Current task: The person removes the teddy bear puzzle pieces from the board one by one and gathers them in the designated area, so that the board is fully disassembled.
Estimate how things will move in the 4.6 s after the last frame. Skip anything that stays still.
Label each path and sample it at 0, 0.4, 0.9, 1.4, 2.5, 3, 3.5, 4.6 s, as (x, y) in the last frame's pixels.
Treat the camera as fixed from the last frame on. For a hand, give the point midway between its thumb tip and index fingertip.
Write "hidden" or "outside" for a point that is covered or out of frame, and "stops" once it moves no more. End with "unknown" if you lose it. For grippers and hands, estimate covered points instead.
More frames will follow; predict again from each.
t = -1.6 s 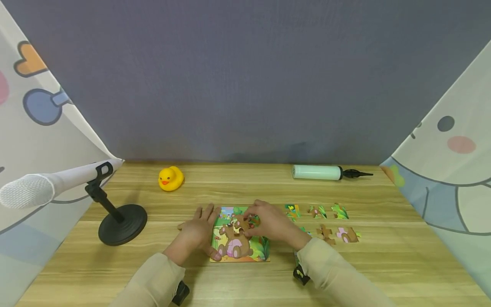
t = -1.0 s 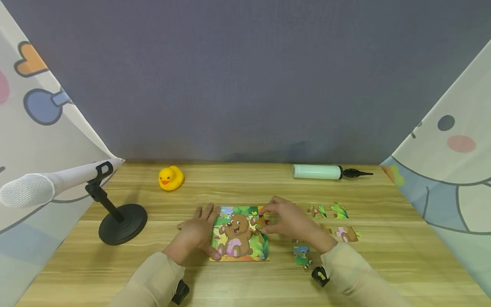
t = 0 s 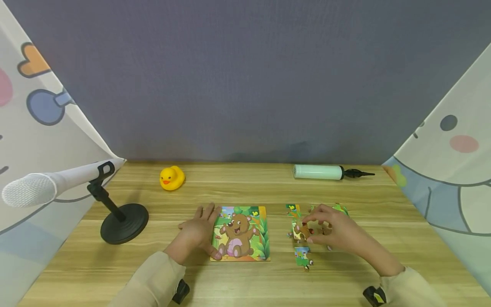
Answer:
brown bear face puzzle piece: (299, 232) (318, 239) (334, 257) (335, 264) stops
right hand: (307, 237) (326, 245) (343, 266) (342, 272) (314, 245) (290, 239) (265, 241) (226, 250)

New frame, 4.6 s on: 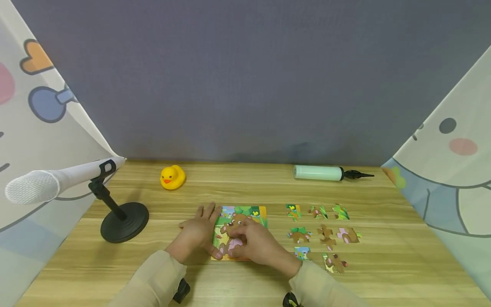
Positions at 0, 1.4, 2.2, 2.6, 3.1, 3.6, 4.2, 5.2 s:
yellow bear foot puzzle piece: (223, 247) (230, 243) (239, 239) (238, 238) (239, 239) (239, 240) (255, 238) (317, 240)
right hand: (227, 250) (238, 249) (243, 249) (243, 250) (243, 250) (242, 251) (258, 245) (323, 247)

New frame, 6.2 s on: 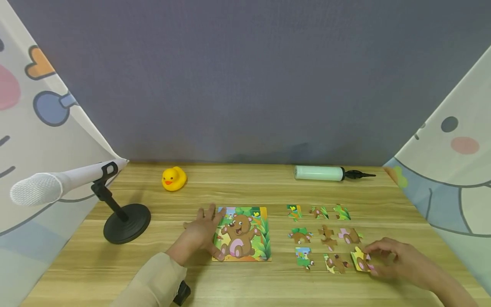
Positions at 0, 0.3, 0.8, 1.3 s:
right hand: (373, 268) (372, 271) (372, 268) (359, 253)

